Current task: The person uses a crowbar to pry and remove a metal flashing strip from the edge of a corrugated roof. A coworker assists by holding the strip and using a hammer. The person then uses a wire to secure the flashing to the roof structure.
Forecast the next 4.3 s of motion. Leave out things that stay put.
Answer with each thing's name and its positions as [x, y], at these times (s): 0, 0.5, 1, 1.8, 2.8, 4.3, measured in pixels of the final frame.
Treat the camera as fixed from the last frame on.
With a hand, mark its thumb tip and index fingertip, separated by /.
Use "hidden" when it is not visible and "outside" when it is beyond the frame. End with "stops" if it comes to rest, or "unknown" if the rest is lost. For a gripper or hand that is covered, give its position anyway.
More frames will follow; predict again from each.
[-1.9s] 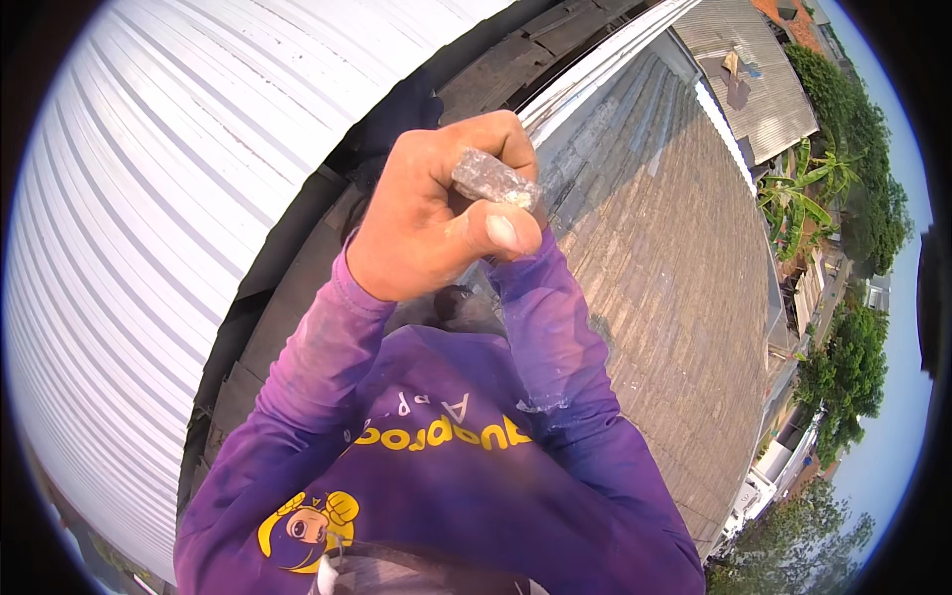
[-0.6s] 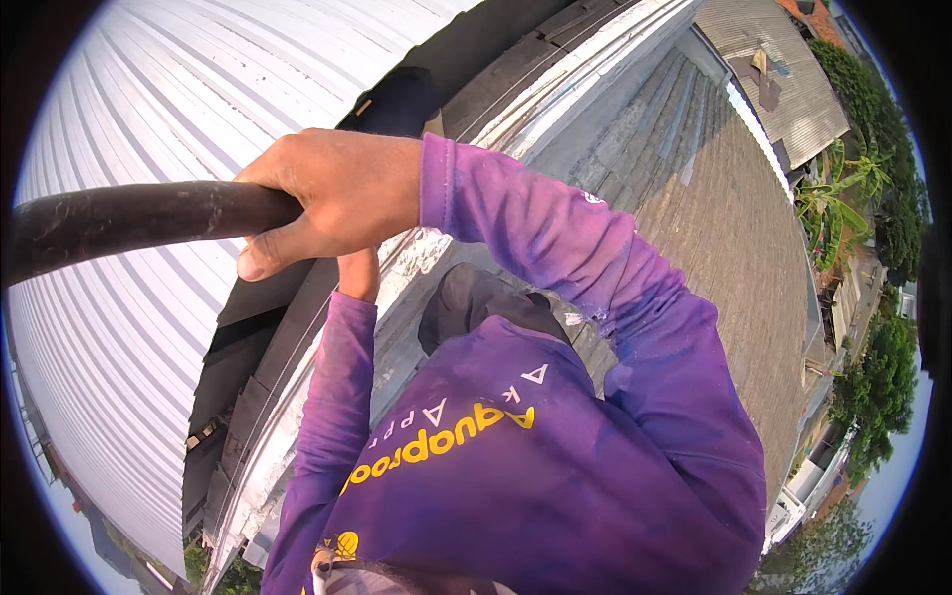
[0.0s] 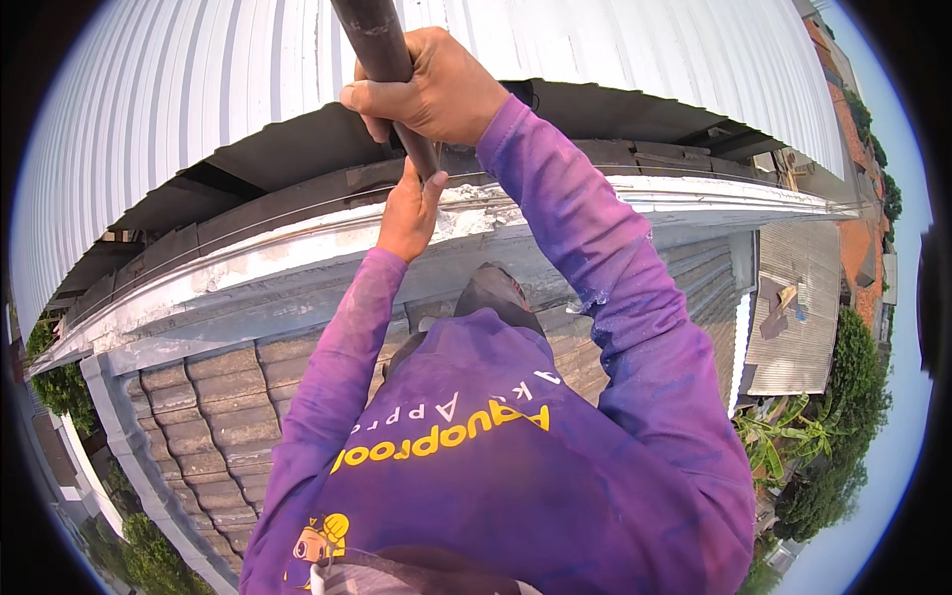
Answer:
dark metal pipe bar with notched tip: [394, 86] [406, 83] [398, 124] [308, 146] [317, 202] [300, 221]
rusty rebar rod: hidden hidden [453, 219] [401, 229] [392, 205] [402, 200]
left hand: [442, 171]/[427, 149] [449, 164]/[424, 145] [407, 239]/[392, 245] [419, 234]/[407, 247] [411, 235]/[400, 249] [445, 199]/[407, 242]
right hand: [346, 106]/[367, 120] [339, 76]/[340, 80] [309, 102]/[277, 81] [232, 110]/[252, 101] [231, 199]/[231, 188] [232, 265]/[223, 256]

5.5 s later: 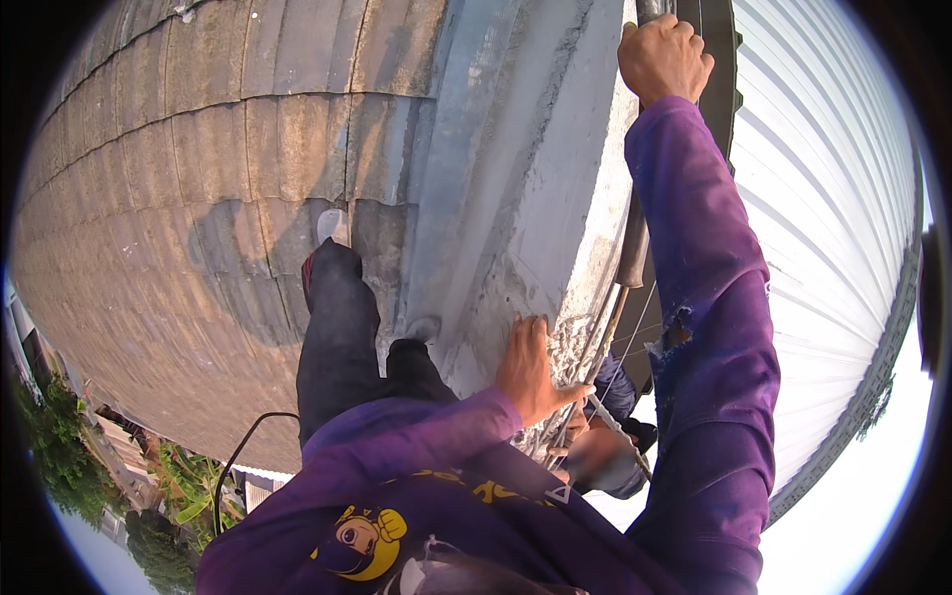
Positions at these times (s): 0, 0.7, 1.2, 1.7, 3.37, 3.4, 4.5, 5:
dark metal pipe bar with notched tip: [640, 164] [682, 56] [676, 60] [658, 67] outside outside outside [675, 420]
rusty rebar rod: [613, 323] [621, 323] hidden hidden [549, 255] stops
left hand: [584, 387]/[539, 320] [564, 377]/[539, 301] [176, 222]/[177, 236] [219, 133]/[226, 141] unknown
right hand: [632, 27]/[666, 30] [665, 33]/[686, 42] [654, 58]/[666, 67] [629, 75]/[641, 90] unknown

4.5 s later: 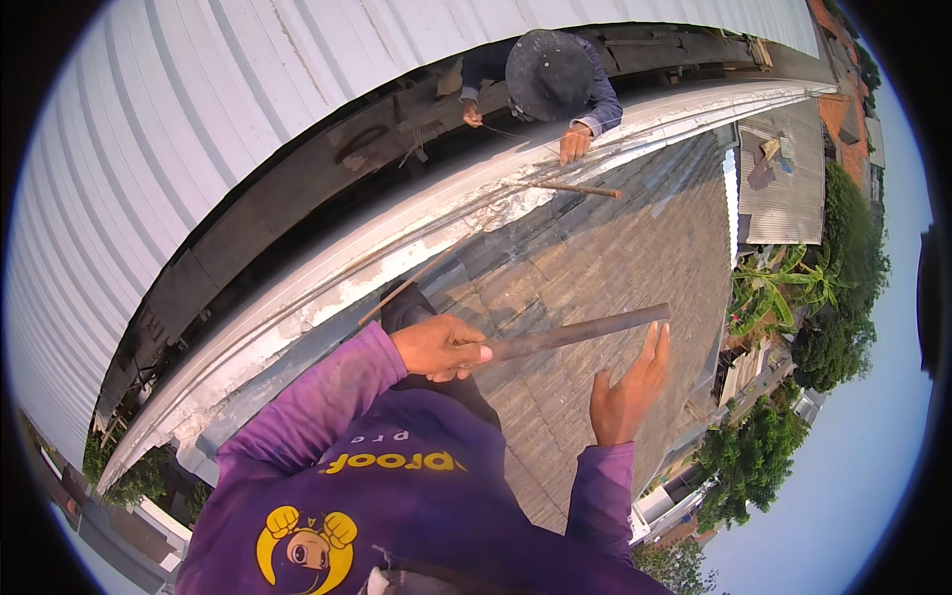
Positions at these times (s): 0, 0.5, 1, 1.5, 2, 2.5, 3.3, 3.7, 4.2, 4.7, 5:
dark metal pipe bar with notched tip: [543, 339] [482, 334] [495, 351] [583, 329] [586, 265] [587, 243] [580, 239] [558, 255] [530, 275] [538, 274] [539, 268]
left hand: [489, 352]/[472, 369] [448, 321]/[428, 333] [421, 247]/[412, 247] [431, 283]/[412, 282] [433, 283]/[415, 279] [431, 283]/[415, 276] [429, 282]/[411, 246] [424, 281]/[415, 240] [422, 273]/[421, 237] [419, 276]/[420, 234] [419, 278]/[421, 229]
right hand: [606, 357]/[645, 325] [543, 383]/[556, 340] [515, 418]/[525, 399] [587, 341]/[584, 342] [599, 276]/[592, 277] [601, 249]/[595, 253] [606, 263]/[596, 272] [579, 291]/[575, 291] [533, 323]/[538, 324] [542, 316]/[545, 318] [545, 304]/[546, 303]

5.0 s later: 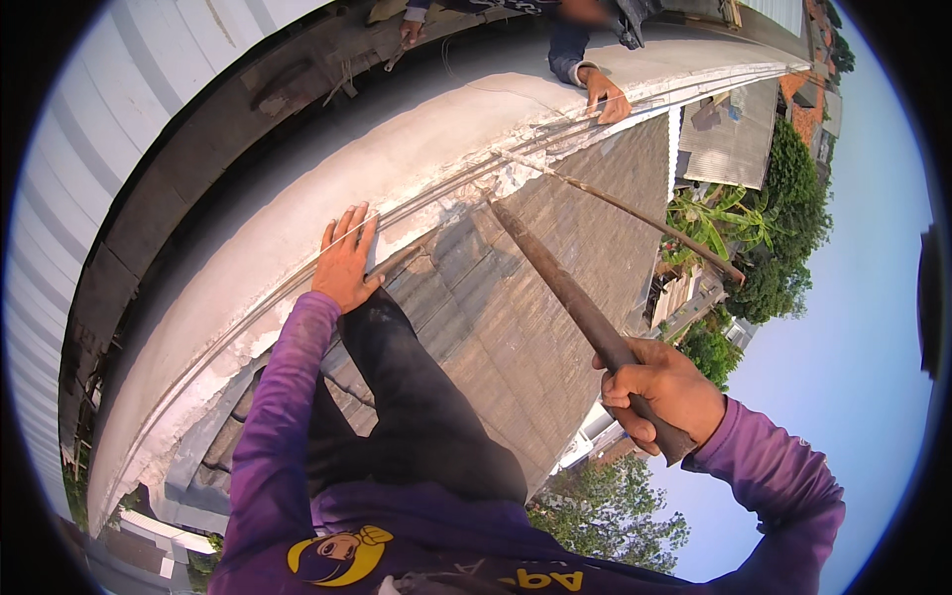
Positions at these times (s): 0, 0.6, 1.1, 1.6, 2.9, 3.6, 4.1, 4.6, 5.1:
dark metal pipe bar with notched tip: [593, 326] [638, 277] [636, 280] [638, 273] [637, 285] [623, 272] [647, 281] [647, 233] [632, 202]
left hand: [375, 278]/[373, 213] [366, 281]/[371, 210] [368, 284]/[370, 213] [362, 280]/[374, 213] [365, 273]/[369, 204] [642, 295]/[641, 286] [642, 288]/[640, 281] [397, 279]/[381, 260] [377, 273]/[370, 261]
right hand: [614, 391]/[599, 372] [681, 316]/[662, 311] [674, 333]/[653, 323] [686, 316]/[661, 319] [679, 326]/[654, 320] [696, 269]/[657, 290] [757, 397]/[761, 310] [779, 255]/[764, 272] [779, 209]/[769, 228]

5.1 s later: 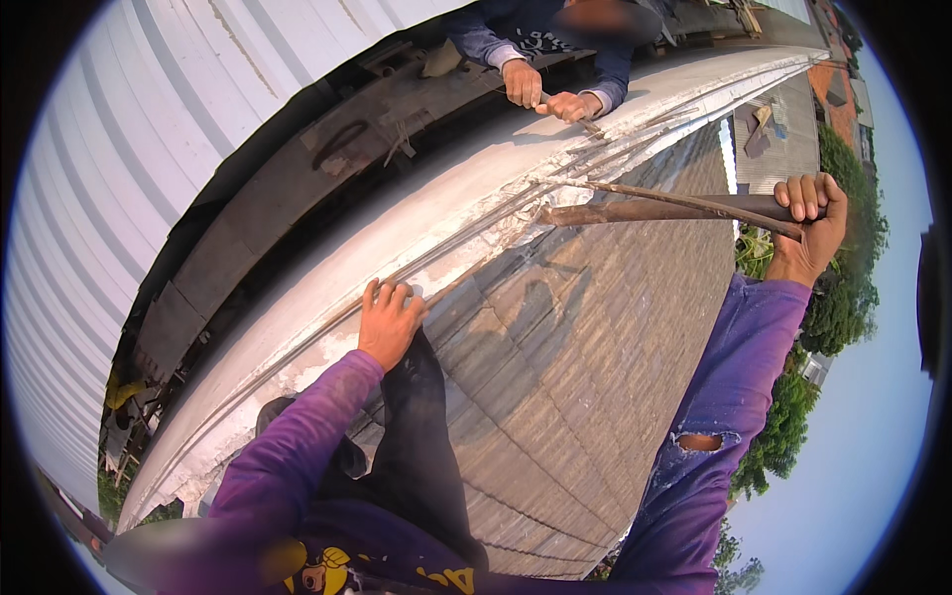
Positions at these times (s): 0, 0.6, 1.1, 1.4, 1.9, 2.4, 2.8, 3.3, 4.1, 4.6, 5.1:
dark metal pipe bar with notched tip: [677, 210] [691, 248] [684, 239] [679, 247] [662, 290] [671, 310] [687, 272] [630, 338] [567, 393] [592, 392] [596, 396]
left hand: [424, 314]/[417, 302] [338, 392]/[323, 354] [346, 361]/[317, 310] [349, 361]/[321, 308] [350, 359]/[321, 305] [340, 362]/[306, 309] [336, 363]/[304, 312] [336, 366]/[302, 315] [347, 354]/[318, 300] [340, 348]/[319, 298] [364, 352]/[328, 288]
right hand: [828, 177]/[824, 203] [837, 259]/[826, 282] [841, 251]/[837, 271] [843, 271]/[836, 290] [811, 352]/[797, 367] [799, 367]/[771, 392] [839, 289]/[820, 325] [781, 376]/[758, 402] [616, 391]/[608, 417] [642, 398]/[631, 422] [634, 399]/[626, 422]

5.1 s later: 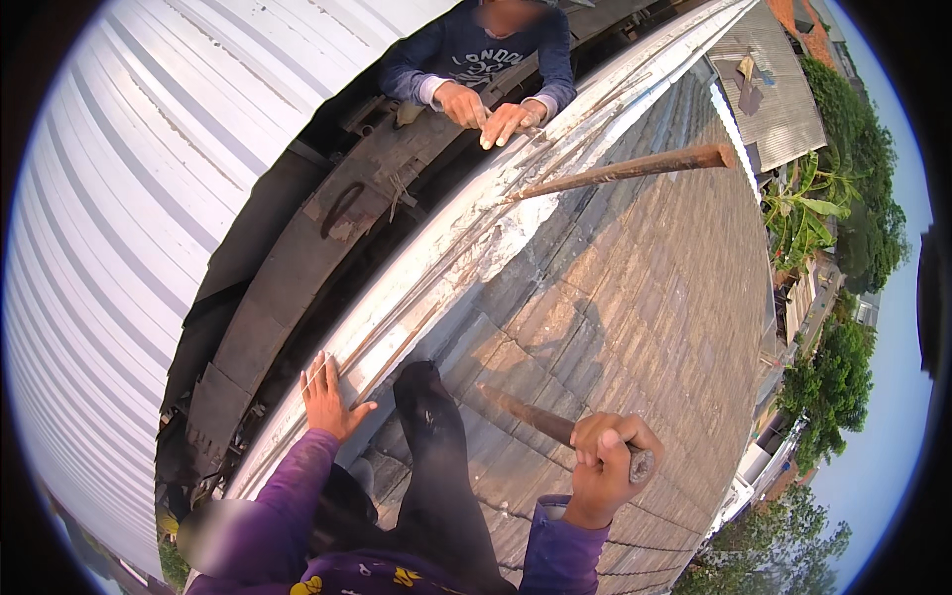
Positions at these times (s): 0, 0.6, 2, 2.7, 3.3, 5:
dark metal pipe bar with notched tip: [562, 430] [628, 389] [615, 270] [588, 247] [573, 261] [581, 280]
left hand: [373, 408]/[325, 354] [384, 381]/[340, 337] [385, 381]/[346, 339] [384, 381]/[351, 336] stops
right hand: [607, 428]/[607, 454] [800, 434]/[766, 459] [831, 266]/[800, 333] [827, 206]/[806, 280] [820, 228]/[794, 300] [799, 243]/[784, 296]

